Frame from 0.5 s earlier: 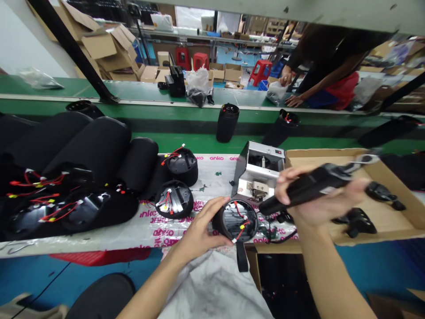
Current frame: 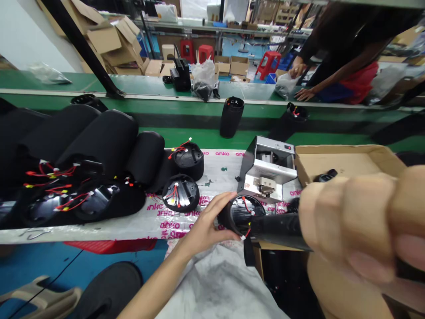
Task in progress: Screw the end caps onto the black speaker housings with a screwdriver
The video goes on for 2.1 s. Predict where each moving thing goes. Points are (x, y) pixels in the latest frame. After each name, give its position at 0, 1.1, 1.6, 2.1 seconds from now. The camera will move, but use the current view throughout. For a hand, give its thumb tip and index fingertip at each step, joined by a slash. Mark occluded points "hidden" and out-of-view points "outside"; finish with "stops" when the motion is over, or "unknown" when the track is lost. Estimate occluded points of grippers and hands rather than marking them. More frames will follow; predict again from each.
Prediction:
black electric screwdriver: (335, 237) (329, 219) (338, 229) (348, 238)
left hand: (242, 243)/(237, 194) (242, 245)/(235, 193) (250, 215)/(249, 214) (244, 243)/(234, 191)

